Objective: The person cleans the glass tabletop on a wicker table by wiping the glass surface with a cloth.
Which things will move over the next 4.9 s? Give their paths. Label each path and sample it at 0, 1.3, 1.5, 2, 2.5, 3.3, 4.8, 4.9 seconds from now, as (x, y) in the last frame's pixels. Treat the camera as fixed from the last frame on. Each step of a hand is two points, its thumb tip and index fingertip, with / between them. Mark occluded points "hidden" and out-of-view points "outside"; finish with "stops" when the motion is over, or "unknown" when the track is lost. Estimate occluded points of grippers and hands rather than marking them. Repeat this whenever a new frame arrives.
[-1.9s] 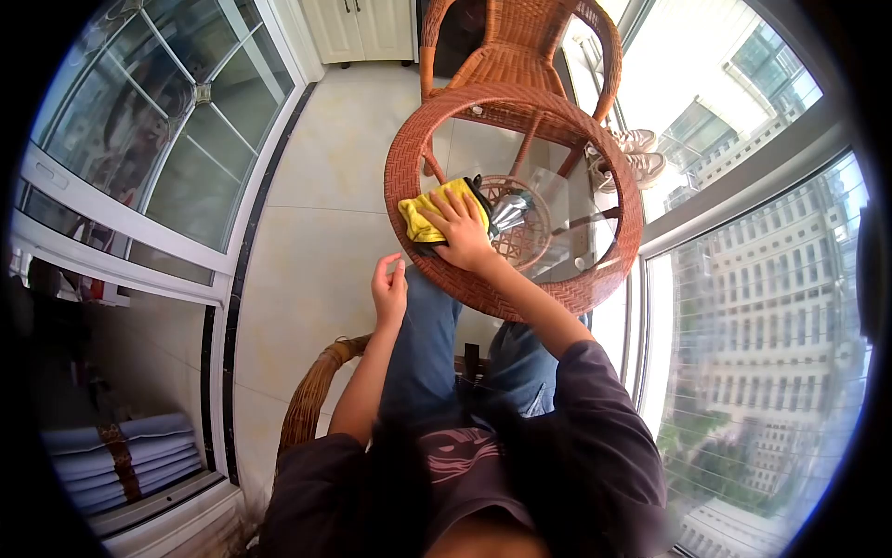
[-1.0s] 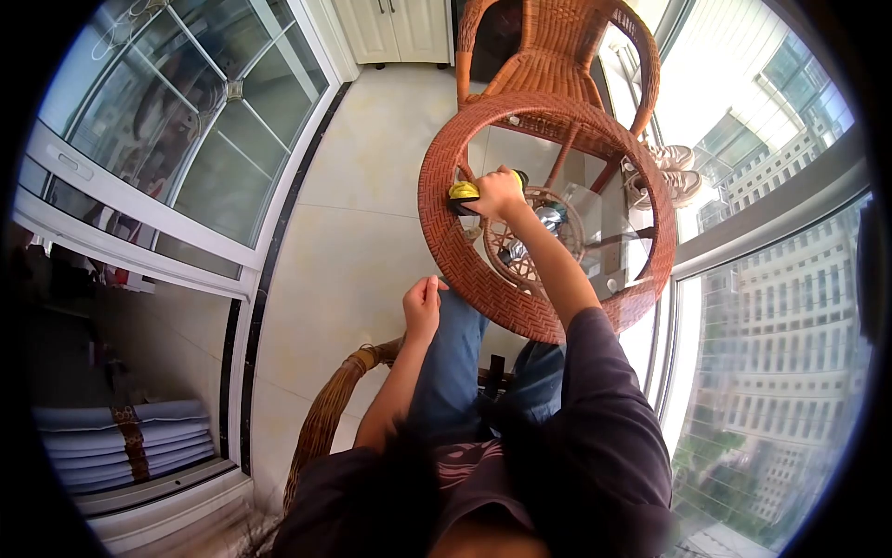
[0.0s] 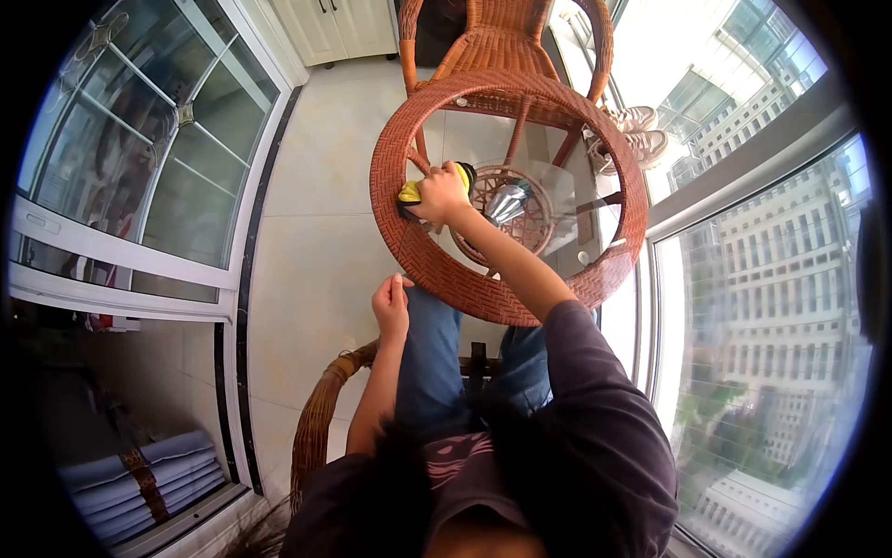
yellow and black cleaning cloth: (433, 190) (437, 238) (496, 186) (451, 213) (466, 174) (461, 177) (534, 166) (529, 168)
right hand: (406, 207)/(426, 193) (445, 271)/(416, 240) (485, 208)/(476, 174) (450, 238)/(434, 205) (438, 175)/(457, 168) (430, 184)/(453, 178) (518, 168)/(526, 158) (511, 172)/(520, 163)

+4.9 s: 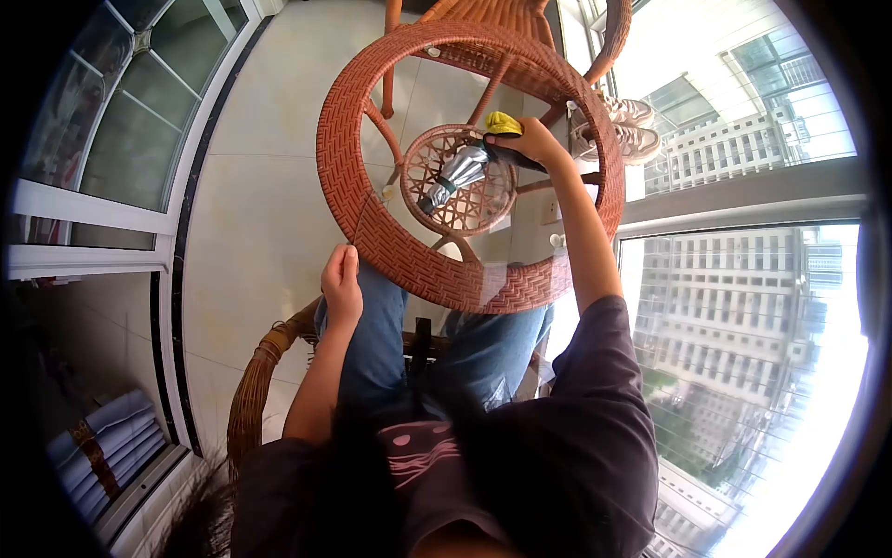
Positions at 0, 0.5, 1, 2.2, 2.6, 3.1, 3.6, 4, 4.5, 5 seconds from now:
yellow and black cleaning cloth: (511, 139) (466, 136) (480, 135) (485, 137) (488, 134) (490, 132) (538, 142) (558, 163) (428, 261) (562, 215)
round clear glass tabletop: (472, 234) (469, 233) hidden (470, 240) (471, 237) (470, 237) (475, 238) (478, 243) (490, 263) (491, 273)
right hand: (491, 141)/(501, 132) (457, 146)/(449, 139) (461, 144)/(464, 133) (469, 144)/(471, 135) (472, 146)/(469, 141) (474, 137)/(464, 128) (521, 148)/(516, 140) (553, 175)/(561, 152) (415, 296)/(394, 249) (529, 214)/(572, 175)

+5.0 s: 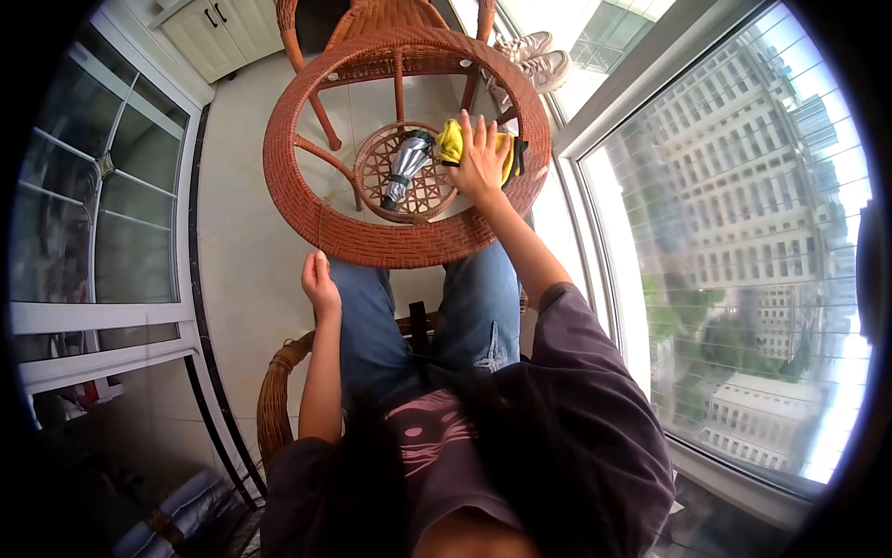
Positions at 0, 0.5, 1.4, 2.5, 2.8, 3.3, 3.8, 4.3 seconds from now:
yellow and black cleaning cloth: (479, 151) (480, 276) (575, 260) (581, 114) (597, 107) (577, 166) (558, 234) (447, 196)
round clear glass tabletop: (442, 227) (445, 239) (450, 250) (400, 100) (398, 92) (408, 165) (432, 239) (423, 232)
left hand: (317, 252)/(324, 269) (317, 252)/(324, 268) (319, 251)/(321, 262) (206, 130)/(217, 148) (180, 128)/(195, 145) (222, 181)/(235, 199) (304, 255)/(314, 271) (305, 258)/(314, 274)
right hand: (452, 164)/(469, 113) (480, 308)/(446, 280) (576, 234)/(568, 228) (592, 88)/(589, 68) (608, 82)/(605, 59) (581, 127)/(573, 115) (551, 207)/(549, 200) (421, 207)/(421, 164)

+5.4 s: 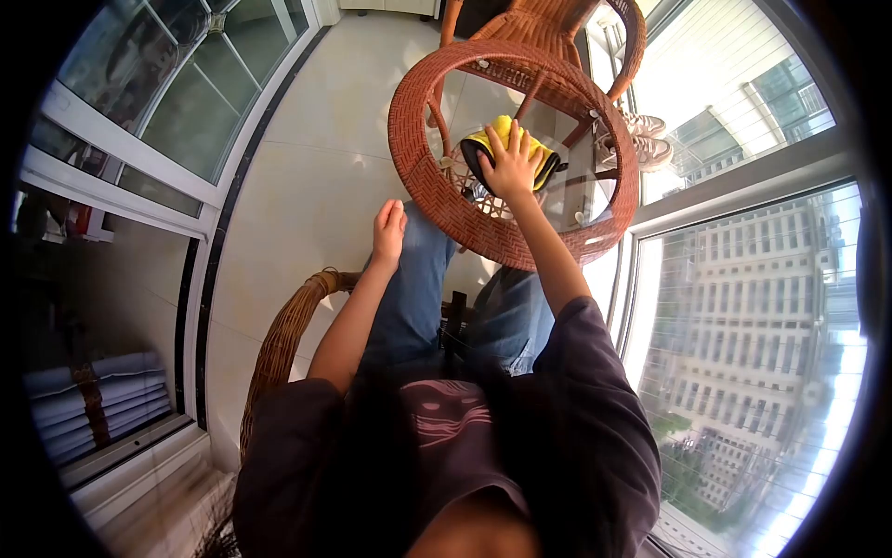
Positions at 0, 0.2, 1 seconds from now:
yellow and black cleaning cloth: (509, 156) (457, 214) (451, 238)
right hand: (481, 155)/(491, 126) (437, 231)/(423, 198) (434, 263)/(413, 232)

